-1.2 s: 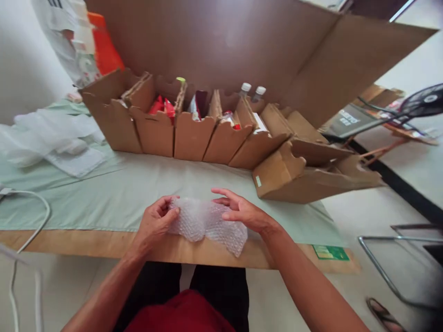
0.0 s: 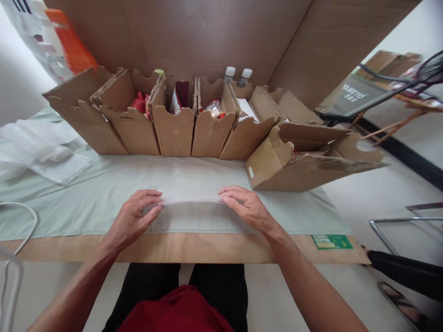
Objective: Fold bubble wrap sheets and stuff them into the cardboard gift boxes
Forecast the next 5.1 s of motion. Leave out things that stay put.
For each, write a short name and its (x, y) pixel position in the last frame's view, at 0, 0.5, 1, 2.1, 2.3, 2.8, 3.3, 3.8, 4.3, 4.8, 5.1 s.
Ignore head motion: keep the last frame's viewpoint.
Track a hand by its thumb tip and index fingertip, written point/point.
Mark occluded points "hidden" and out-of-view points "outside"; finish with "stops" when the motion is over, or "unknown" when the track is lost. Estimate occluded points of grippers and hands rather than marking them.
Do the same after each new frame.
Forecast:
bubble wrap sheet: (192, 199) (192, 212) (199, 227) (199, 197) (204, 202) (203, 202) (200, 199) (195, 199) (197, 199) (197, 206) (198, 208)
left hand: (161, 204)/(163, 205) (178, 208)/(179, 197) (194, 224)/(193, 219) (184, 207)/(188, 192) (184, 209)/(187, 192) (172, 236)/(176, 197) (168, 199)/(169, 187) (172, 204)/(178, 200) (166, 200)/(170, 196) (159, 200)/(159, 202) (185, 176)/(184, 157)
right hand: (224, 199)/(219, 205) (215, 206)/(212, 213) (212, 212)/(210, 221) (209, 201)/(210, 185) (247, 212)/(240, 200) (238, 201)/(231, 206) (231, 201)/(232, 185) (190, 211)/(182, 197) (240, 205)/(233, 197) (226, 205)/(224, 202) (212, 236)/(204, 215)

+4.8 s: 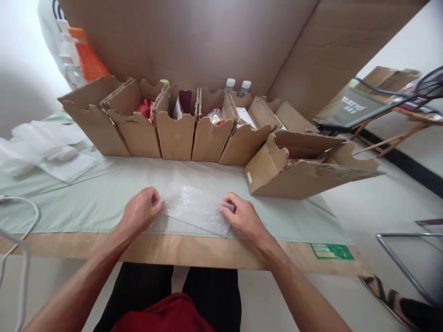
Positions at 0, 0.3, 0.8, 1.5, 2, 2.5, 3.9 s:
bubble wrap sheet: (194, 208) (195, 210) (199, 206) (196, 200) (197, 198) (199, 202) (202, 221)
left hand: (158, 201)/(157, 202) (183, 178)/(184, 160) (180, 235)/(190, 229) (183, 211)/(185, 200) (184, 220)/(190, 217) (186, 207)/(189, 204) (198, 222)/(197, 216)
right hand: (223, 208)/(221, 205) (208, 238)/(201, 217) (214, 223)/(201, 221) (209, 229)/(199, 223) (207, 218)/(199, 218) (210, 215)/(205, 209) (205, 235)/(203, 221)

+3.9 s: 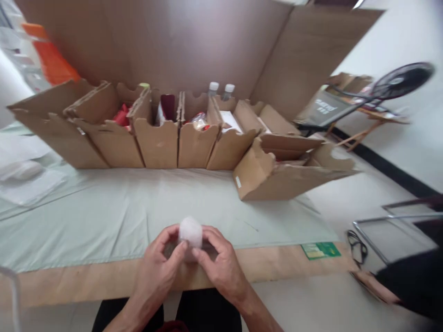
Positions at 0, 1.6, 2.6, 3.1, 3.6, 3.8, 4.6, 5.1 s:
bubble wrap sheet: (190, 236) (353, 197) (252, 202) (256, 202) stops
cardboard box with red snack packets: (289, 170) (281, 204) (282, 200) (283, 195) (191, 206) (228, 177) (190, 205) (273, 206)
left hand: (185, 239)/(185, 229) (246, 219)/(271, 219) (249, 214)/(271, 216) (237, 221)/(225, 186) (166, 229)/(162, 213) (197, 212)/(186, 193) (152, 235)/(147, 220) (231, 251)/(206, 208)
right hand: (194, 252)/(191, 235) (384, 202)/(379, 190) (253, 206)/(257, 212) (336, 217)/(336, 205) (246, 219)/(250, 193) (267, 203)/(267, 184) (243, 229)/(250, 205) (315, 216)/(302, 194)

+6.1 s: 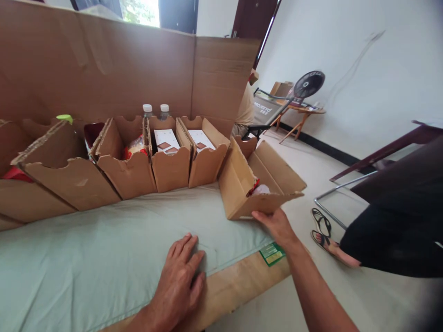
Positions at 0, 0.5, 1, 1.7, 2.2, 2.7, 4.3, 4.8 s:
cardboard box with red snack packets: (258, 182) (239, 154) (237, 155) (211, 151) stops
cardboard box with white carton: (206, 151) (206, 151) (206, 151) (206, 151) (218, 205) (259, 263) (106, 196) (127, 191)
left hand: (194, 273)/(204, 256) (195, 269)/(205, 253) (198, 268)/(207, 252) (197, 271)/(207, 253) (165, 246)/(160, 220) (189, 264)/(186, 222) (99, 243)/(89, 219) (101, 241)/(76, 219)
right hand: (250, 211)/(252, 200) (235, 175)/(233, 163) (235, 174)/(234, 166) (217, 163)/(216, 148) (253, 237)/(245, 232) (269, 296)/(276, 272) (110, 207)/(134, 191) (161, 215)/(167, 203)

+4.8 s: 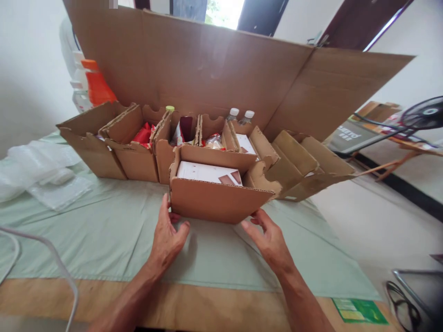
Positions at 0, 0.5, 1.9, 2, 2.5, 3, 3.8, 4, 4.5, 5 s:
bubble wrap sheet: hidden hidden (158, 258) (164, 271) (193, 279) (171, 249) (145, 244) (144, 243) (136, 235) (136, 237)
left hand: (186, 218)/(169, 193) (135, 236)/(129, 209) (140, 277)/(150, 257) (136, 292)/(152, 271) (145, 285)/(147, 282) (111, 243)/(115, 232) (134, 201)/(133, 189) (127, 246)/(134, 226) (120, 270)/(126, 246) (119, 282)/(127, 264)

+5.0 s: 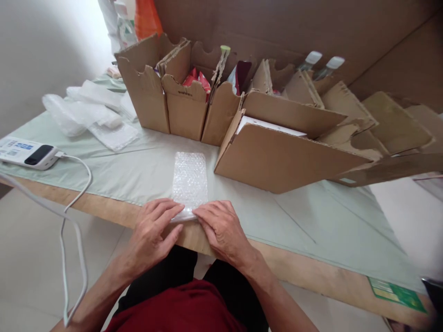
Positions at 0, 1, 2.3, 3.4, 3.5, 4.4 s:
bubble wrap sheet: (189, 187) (193, 193) (234, 225) (326, 147) (326, 156) (323, 210)
cardboard box with white carton: (284, 148) (284, 148) (284, 148) (284, 148) (284, 148) (265, 188)
left hand: (178, 219)/(184, 206) (179, 201)/(182, 191) (214, 218)/(207, 206) unknown
right hand: (201, 216)/(191, 214) (202, 213)/(198, 202) (254, 234)/(254, 215) (342, 134)/(323, 131) (440, 135)/(408, 138) (303, 226)/(309, 211)

